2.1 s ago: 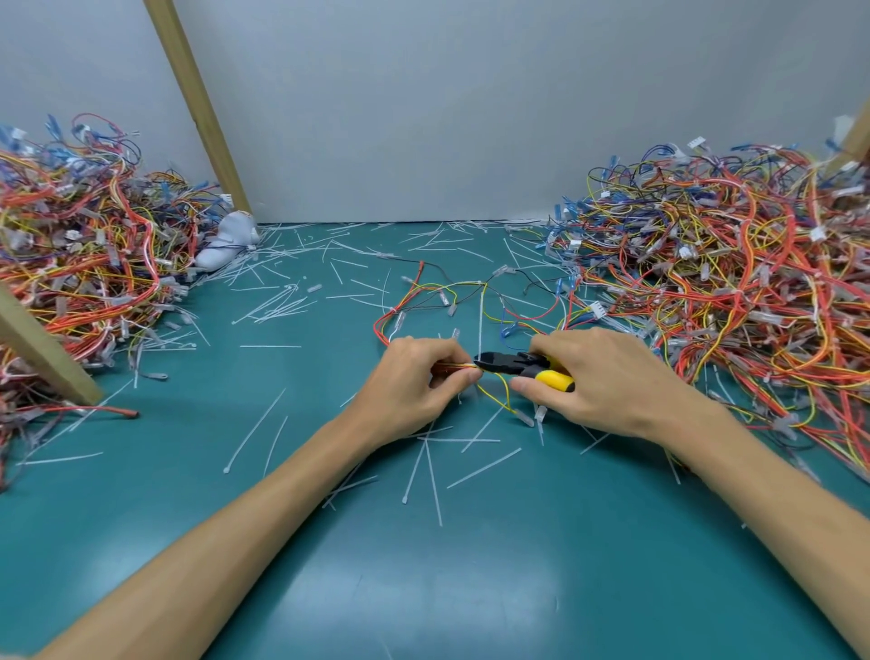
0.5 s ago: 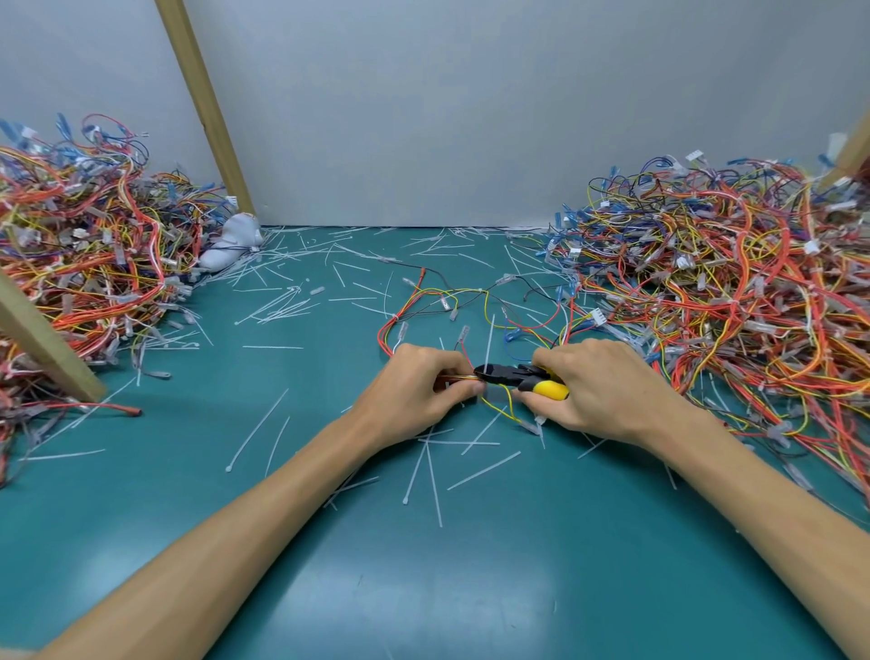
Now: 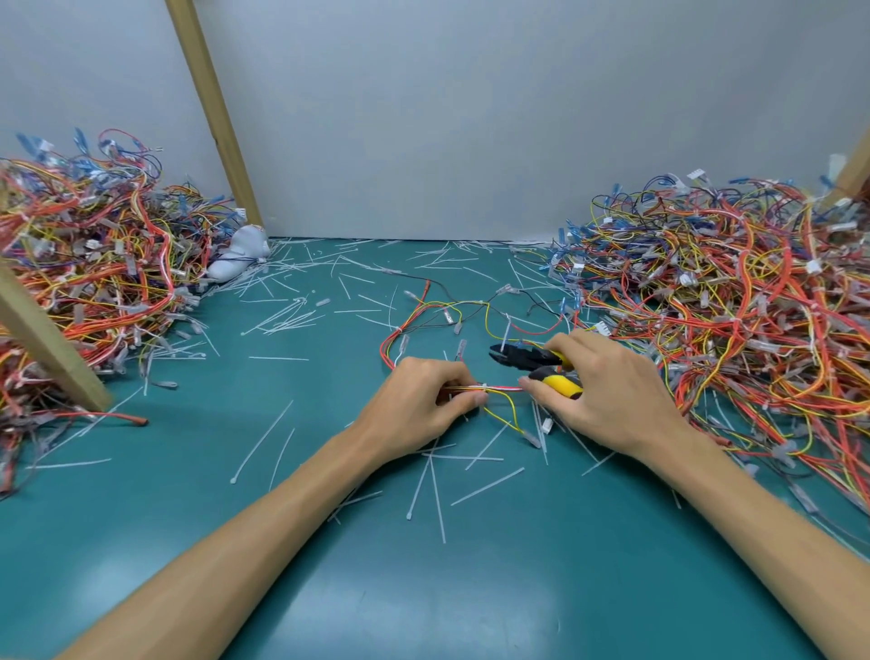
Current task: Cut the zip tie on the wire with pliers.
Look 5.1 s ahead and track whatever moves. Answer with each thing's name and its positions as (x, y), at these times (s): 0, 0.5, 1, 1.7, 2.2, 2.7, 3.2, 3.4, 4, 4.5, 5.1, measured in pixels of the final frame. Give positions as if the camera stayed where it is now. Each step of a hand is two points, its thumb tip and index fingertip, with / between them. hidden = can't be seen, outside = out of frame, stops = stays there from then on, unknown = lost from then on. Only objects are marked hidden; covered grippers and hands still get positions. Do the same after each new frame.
yellow-handled cutting pliers: (538, 363) (503, 409) (513, 408) (536, 369) (543, 381) (586, 293) (534, 328) (509, 361) (502, 370) (498, 377) (508, 393)
red and yellow wire harness: (470, 388) (475, 387) (456, 371) (501, 343) (475, 375) (485, 366) (446, 328) (443, 346) (445, 361) (445, 368) (460, 394)
left hand: (487, 392)/(475, 399) (477, 401)/(489, 386) (410, 310)/(421, 310) (469, 331)/(475, 327) (450, 366)/(440, 395) (447, 356)/(455, 343) (386, 306)/(379, 326) (410, 331)/(406, 356) (431, 354)/(421, 374) (439, 368)/(426, 383) (448, 387)/(441, 393)
right hand: (525, 384)/(547, 364) (532, 418)/(517, 396) (533, 408)/(527, 395) (572, 360)/(550, 351) (553, 400)/(542, 361) (549, 351)/(590, 312) (531, 372)/(547, 323) (534, 404)/(534, 337) (525, 405)/(527, 341) (524, 410)/(523, 354) (523, 420)/(510, 391)

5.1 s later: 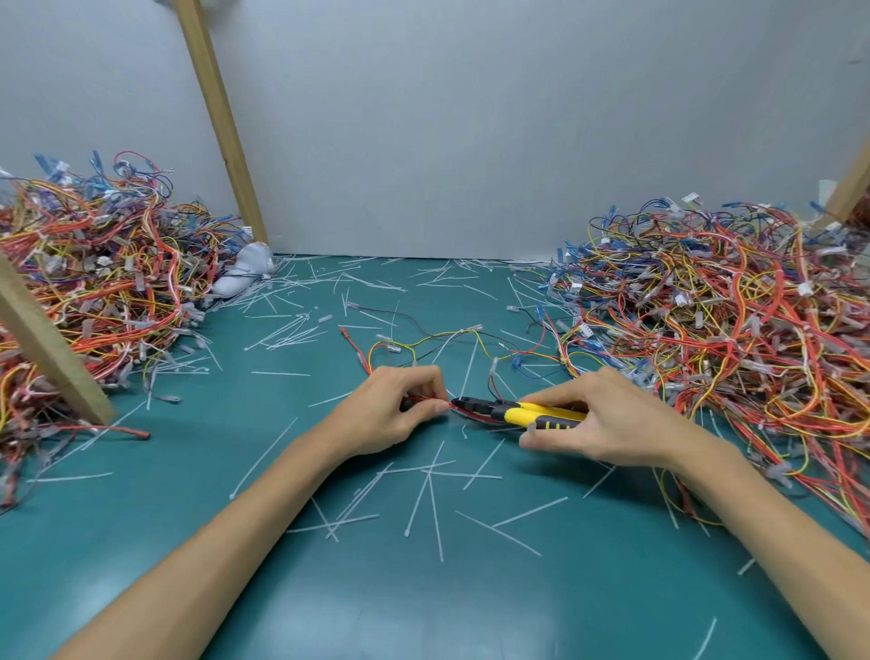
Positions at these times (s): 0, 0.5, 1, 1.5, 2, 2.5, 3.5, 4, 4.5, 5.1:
yellow-handled cutting pliers: (506, 411) (499, 407) (491, 404) (491, 381) (492, 398) (494, 400) (507, 410) stops
red and yellow wire harness: (458, 411) (450, 403) (445, 395) (444, 384) (446, 386) (446, 387) (463, 416) (453, 405) (460, 415) (458, 415)
left hand: (446, 404)/(439, 410) (441, 395)/(435, 400) (434, 386)/(432, 394) (435, 371)/(431, 393) (438, 374)/(432, 395) (438, 379)/(435, 396) (441, 398)/(446, 412) (439, 391)/(444, 407) (442, 396)/(447, 410) (442, 397)/(447, 416)
right hand: (520, 438)/(508, 409) (504, 442)/(522, 413) (491, 441)/(506, 392) (501, 411)/(515, 364) (487, 418)/(519, 412) (490, 421)/(519, 409) (519, 420)/(526, 405) (518, 424)/(518, 381) (523, 424)/(525, 396) (519, 425)/(525, 380)

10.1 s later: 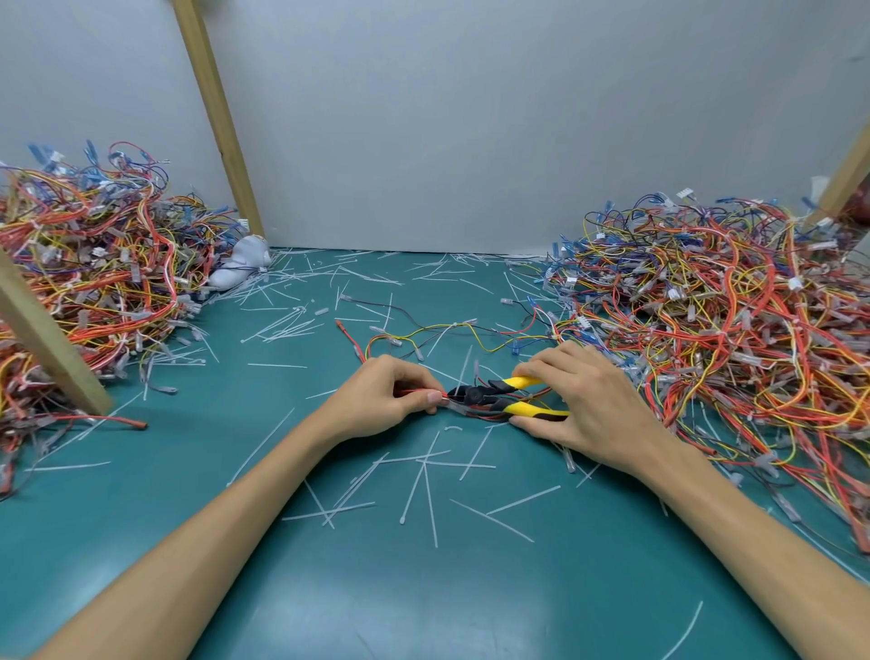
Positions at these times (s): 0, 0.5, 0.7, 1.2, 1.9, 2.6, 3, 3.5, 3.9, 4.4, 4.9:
yellow-handled cutting pliers: (502, 397) (501, 397) (498, 402) (494, 403) (495, 400) (497, 403) (497, 402) (496, 401) (496, 400) (510, 377) (493, 409)
red and yellow wire harness: (455, 407) (452, 406) (449, 405) (448, 402) (449, 405) (455, 406) (455, 405) (454, 404) (454, 403) (462, 398) (474, 373)
left hand: (439, 394)/(441, 406) (437, 393)/(439, 404) (440, 393)/(441, 403) (437, 390)/(438, 405) (438, 389)/(435, 408) (441, 389)/(439, 409) (438, 388)/(441, 404) (442, 389)/(436, 406) (440, 389)/(435, 406) (437, 386)/(443, 401) (445, 361)/(455, 363)
right hand: (513, 422)/(520, 382) (513, 420)/(522, 382) (507, 427)/(513, 386) (487, 430)/(516, 393) (489, 415)/(513, 391) (487, 411)/(531, 415) (491, 408)/(533, 415) (487, 409)/(532, 416) (487, 410)/(532, 420) (496, 398)/(530, 385) (526, 416)/(513, 390)

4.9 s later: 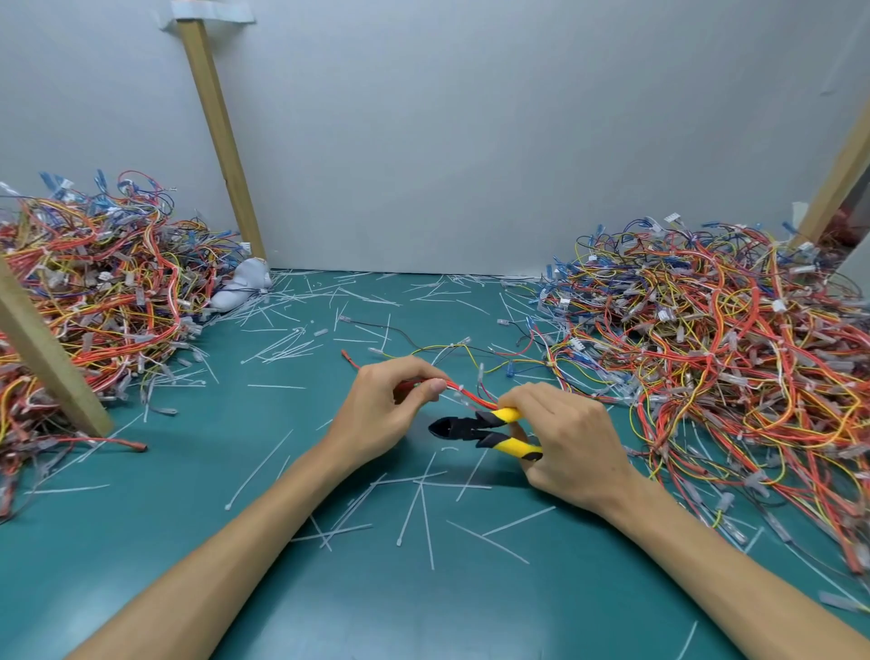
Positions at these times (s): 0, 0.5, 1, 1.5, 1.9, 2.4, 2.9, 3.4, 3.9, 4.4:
yellow-handled cutting pliers: (488, 430) (500, 446) (510, 407) (546, 401) (544, 401) (549, 368) (526, 390) (504, 403) (509, 413) (509, 418)
red and yellow wire harness: (469, 395) (463, 395) (467, 353) (483, 394) (484, 387) (475, 401) (472, 403) (467, 411) (467, 415) (460, 413)
left hand: (441, 382)/(451, 385) (380, 379)/(415, 332) (403, 349)/(389, 328) (455, 394)/(448, 387) (445, 385)/(439, 403) (420, 389)/(435, 393) (429, 386)/(425, 399) (445, 394)/(439, 406) (446, 398)/(442, 409) (446, 410)/(448, 422)
right hand: (521, 437)/(507, 411) (537, 439)/(521, 418) (560, 418)/(535, 392) (590, 420)/(567, 387) (583, 429)/(568, 391) (557, 398)/(556, 362) (544, 414)/(555, 393) (524, 432)/(532, 396) (530, 439)/(546, 425) (550, 456)/(547, 426)

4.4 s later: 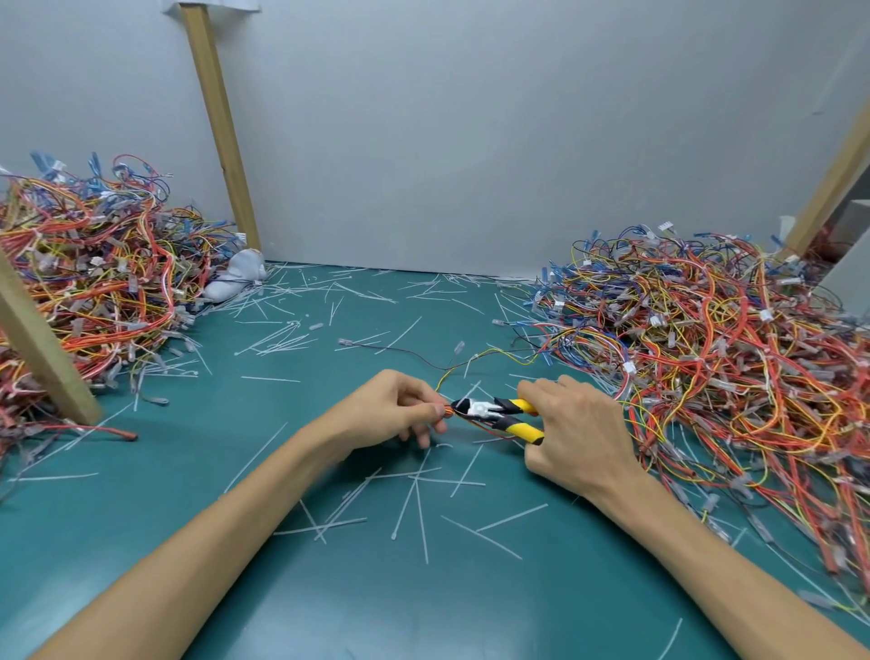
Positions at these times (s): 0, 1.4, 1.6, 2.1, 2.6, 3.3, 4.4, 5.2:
yellow-handled cutting pliers: (504, 416) (502, 423) (505, 421) (497, 427) (470, 469) (457, 486) (459, 467) (538, 430)
red and yellow wire harness: (457, 411) (462, 421) (467, 422) (438, 408) (431, 410) (432, 414) (438, 423) (437, 435)
left hand: (443, 408)/(444, 419) (445, 412)/(449, 416) (442, 412)/(445, 415) (410, 394)/(423, 399) (315, 366)/(354, 368) (389, 342)/(407, 330) (434, 376)/(425, 394) (422, 383)/(417, 393)
right hand: (544, 455)/(542, 425) (536, 450)/(542, 430) (534, 447)/(543, 427) (523, 451)/(530, 430) (512, 463)/(484, 435) (485, 491)/(475, 456) (493, 483)/(476, 446) (552, 476)/(546, 430)

